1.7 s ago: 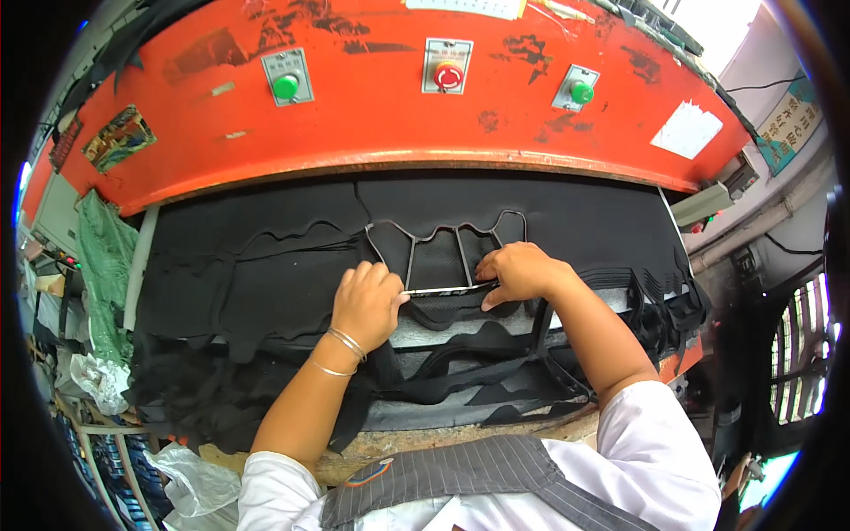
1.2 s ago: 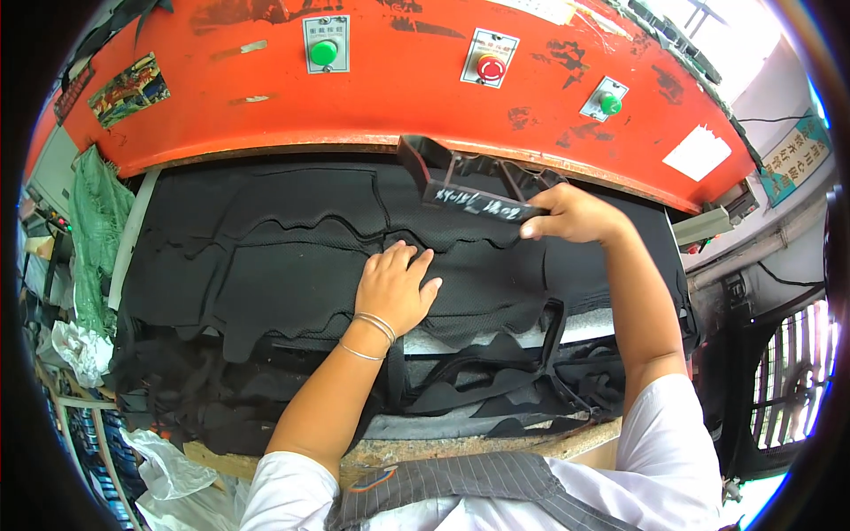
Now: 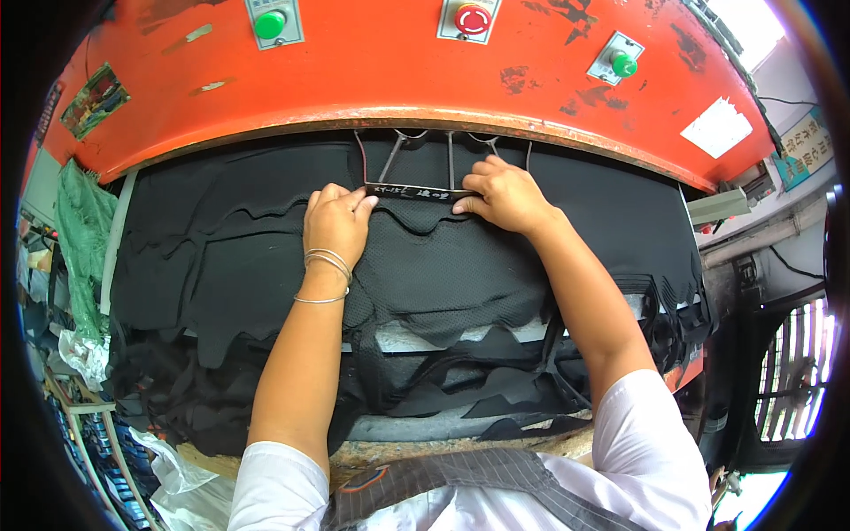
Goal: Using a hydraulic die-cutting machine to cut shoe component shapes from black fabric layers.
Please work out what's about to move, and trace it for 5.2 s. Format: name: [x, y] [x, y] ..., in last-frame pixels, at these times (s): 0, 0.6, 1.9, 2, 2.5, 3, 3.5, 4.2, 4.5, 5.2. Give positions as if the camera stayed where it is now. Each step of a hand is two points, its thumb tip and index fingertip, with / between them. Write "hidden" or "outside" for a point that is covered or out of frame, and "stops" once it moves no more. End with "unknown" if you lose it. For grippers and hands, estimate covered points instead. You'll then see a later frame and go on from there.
metal cutting die: [445, 165] [441, 168] hidden hidden [461, 169] [438, 211] [448, 202] [449, 184] [561, 130] [672, 240]
sliding press table with wooden front rail: [418, 451] [418, 451] [440, 465] [442, 459] [442, 472] [470, 471] stops
stack of black fabric layers: [405, 272] [405, 272] [405, 272] [405, 272] [405, 272] [405, 272] [405, 272] [405, 272] [405, 272] [566, 262]
left hand: [373, 201]/[361, 192] [368, 201]/[359, 195] [419, 480]/[410, 472] [428, 486]/[419, 475] [416, 502]/[407, 494] [391, 244]/[383, 239] [388, 236]/[376, 238] [375, 205]/[330, 153] [385, 227]/[387, 203] [592, 285]/[591, 272]
right hand: [462, 210]/[472, 191] [514, 206]/[522, 168] [496, 307]/[497, 278] [438, 389]/[429, 357] [452, 370]/[449, 352] [467, 249]/[474, 236] [463, 236]/[472, 227] [428, 244]/[428, 219] [523, 232]/[523, 218] [689, 210]/[684, 205]

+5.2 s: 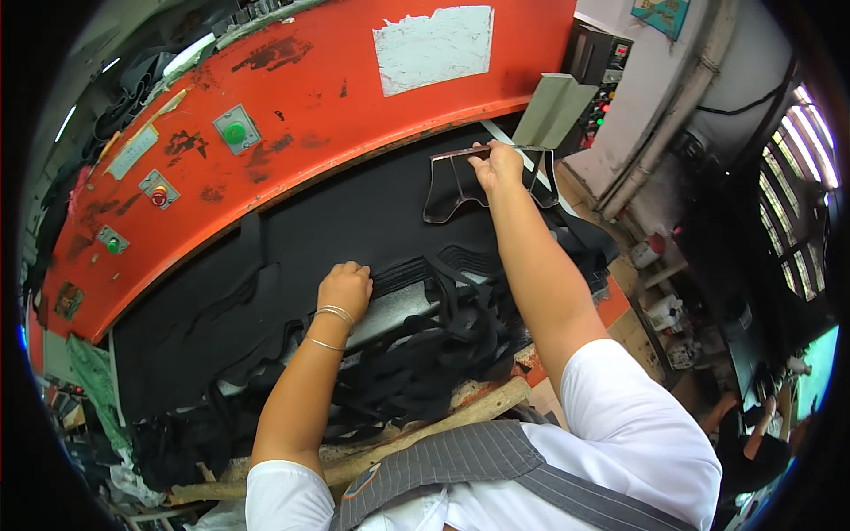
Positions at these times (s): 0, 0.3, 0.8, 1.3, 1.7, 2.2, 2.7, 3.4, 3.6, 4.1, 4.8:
metal cutting die: [486, 183] [472, 179] [469, 181] [381, 208] [338, 250] [329, 257] [324, 252] hidden hidden hidden [341, 265]
sliding press table with wooden front rail: [365, 455] [365, 455] [365, 455] [365, 455] [365, 455] [365, 455] [365, 455] [365, 455] [365, 455] [336, 450] [365, 484]
stack of black fabric layers: [352, 272] [342, 279] [333, 290] [300, 322] stops
left hand: [365, 284]/[361, 273] [363, 290]/[361, 285] [366, 296]/[363, 289] [265, 266]/[251, 250] [299, 323]/[289, 307] [304, 315]/[292, 312] [297, 318]/[286, 316] [75, 316]/[71, 338] [99, 336]/[88, 343] [321, 428]/[315, 422] [307, 365]/[296, 352]
right hand: [485, 140]/[486, 138] [467, 165]/[475, 152] [508, 199]/[513, 181] [446, 211]/[446, 204] [392, 244]/[394, 239] [430, 255]/[425, 209] [420, 260]/[414, 216] [221, 208]/[223, 185] [243, 276]/[248, 257] [423, 400]/[412, 365] [384, 319]/[374, 290]

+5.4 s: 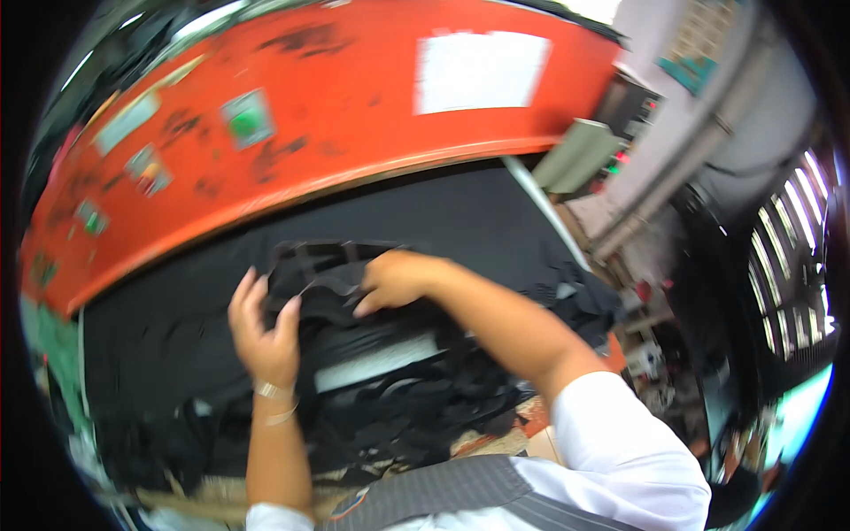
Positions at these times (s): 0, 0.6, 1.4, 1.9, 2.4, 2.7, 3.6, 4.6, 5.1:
metal cutting die: [339, 269] [332, 213] [321, 205] [324, 207] [310, 244] [310, 244] [310, 244] [310, 244] [329, 268]
sliding press table with wooden front rail: [339, 496] [339, 496] [339, 496] [339, 496] [339, 496] [339, 496] [276, 492] outside outside
left hand: [292, 302]/[268, 279] [319, 313]/[301, 285] [263, 265]/[255, 261] [262, 258]/[256, 255] [102, 260]/[82, 271] [86, 274]/[71, 262] [326, 472]/[324, 464] [260, 348]/[251, 339] [266, 319]/[256, 317]
right hand: [361, 316]/[376, 302] [344, 241]/[360, 229] [388, 234]/[403, 180] [387, 226]/[400, 177] [275, 195]/[288, 148] [215, 149]/[228, 126] [410, 461]/[399, 427] [409, 282]/[406, 269] [393, 278]/[400, 273]

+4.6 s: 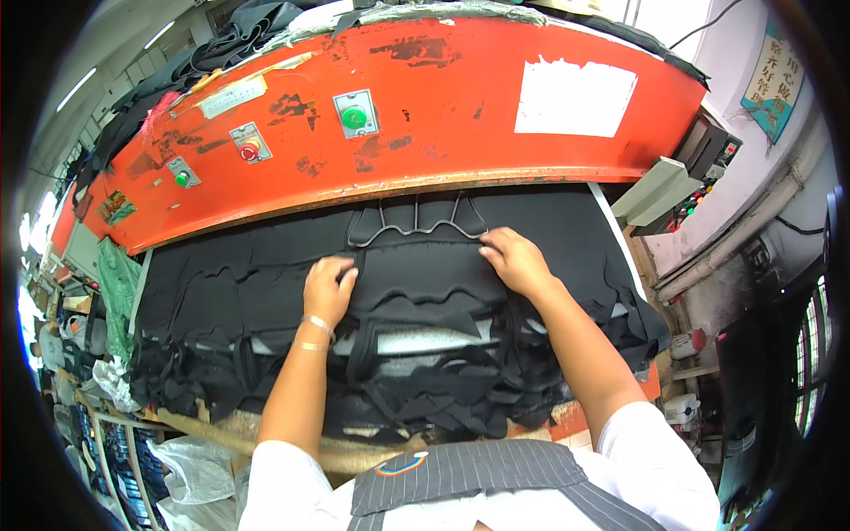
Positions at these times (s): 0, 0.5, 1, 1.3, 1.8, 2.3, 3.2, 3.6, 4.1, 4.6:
metal cutting die: [417, 218] [425, 227] [417, 229] [418, 222] [549, 138] [573, 260] [549, 259] [545, 265] [551, 265] [562, 254]
left hand: [357, 277]/[352, 268] [366, 257]/[358, 253] [370, 264]/[361, 260] [370, 254]/[362, 250] [388, 244]/[387, 225] [517, 312]/[511, 294] [505, 317]/[503, 303] [513, 313]/[503, 301] [517, 307]/[507, 298] [359, 284]/[327, 259]
right hand: [486, 254]/[486, 243] [475, 247]/[482, 245] [440, 252]/[440, 206] [443, 260]/[453, 230] [486, 183]/[485, 174] [560, 228]/[562, 223] [604, 283]/[610, 270] [602, 290]/[606, 279] [610, 288]/[609, 273] [617, 279]/[625, 249]

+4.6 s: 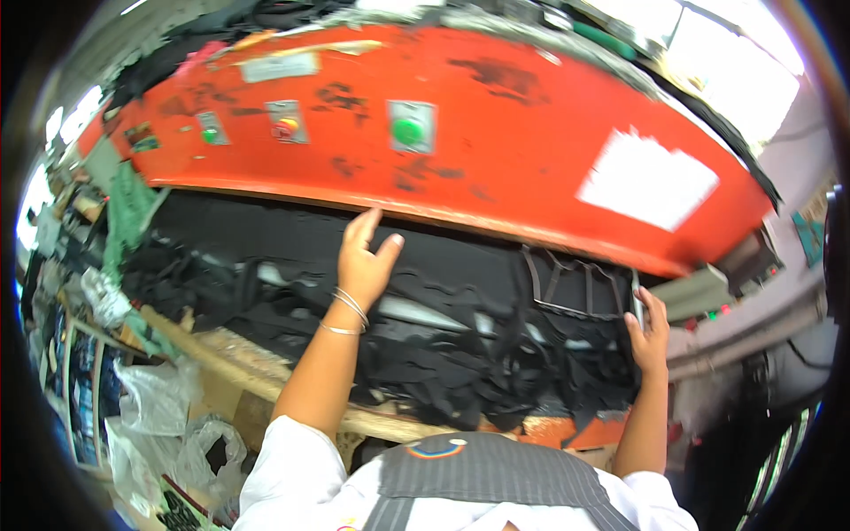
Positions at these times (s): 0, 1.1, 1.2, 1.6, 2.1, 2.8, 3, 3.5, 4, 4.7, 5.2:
metal cutting die: [579, 285] hidden hidden hidden [580, 263] [558, 259] [560, 261] [603, 230] [574, 220] [573, 214] [567, 211]
sliding press table with wooden front rail: [319, 412] [319, 412] [319, 412] [360, 360] [363, 359] [308, 343] stops
left hand: [396, 243]/[375, 211] [235, 192]/[211, 167] [297, 246]/[287, 220] [445, 400]/[448, 376] [453, 367]/[435, 368] [534, 279]/[528, 273] [538, 276]/[533, 272] [549, 271]/[547, 243] [527, 226]/[525, 216] [528, 228]/[520, 216] [523, 222]/[515, 209]
right hand: [624, 317]/[637, 291] [448, 190]/[455, 158] [445, 232]/[460, 193] [484, 410]/[496, 380] [493, 398]/[497, 374] [577, 298]/[579, 278] [578, 299]/[579, 279] [619, 273]/[625, 268] [576, 253]/[587, 245] [597, 254]/[605, 239] [602, 244]/[611, 229]

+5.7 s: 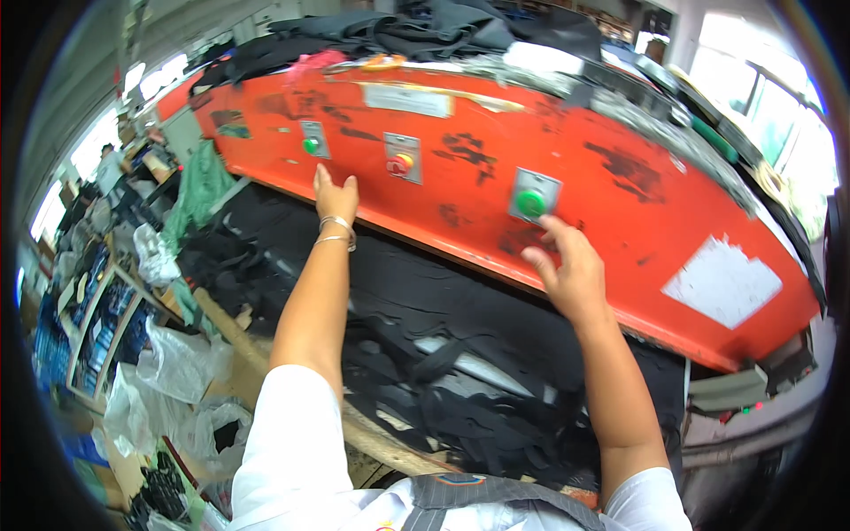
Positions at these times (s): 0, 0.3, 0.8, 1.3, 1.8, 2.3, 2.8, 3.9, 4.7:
metal cutting die: hidden hidden hidden hidden [645, 366] [627, 379] [625, 384] [628, 376] [624, 366]
sliding press table with wooden front rail: [348, 422] [348, 422] [348, 422] [343, 411] [339, 512] stops
left hand: [358, 176]/[323, 163] [346, 157]/[319, 134] [487, 406]/[488, 399] [523, 437]/[513, 433] [556, 440]/[544, 435] [594, 395]/[593, 387] stops
right hand: [540, 256]/[555, 229] [557, 216]/[576, 208] [518, 400]/[529, 389] [522, 460]/[534, 441] [638, 419]/[642, 410] [627, 405]/[632, 402] [647, 392]/[648, 391] [664, 380]/[697, 341] [632, 391]/[650, 359]

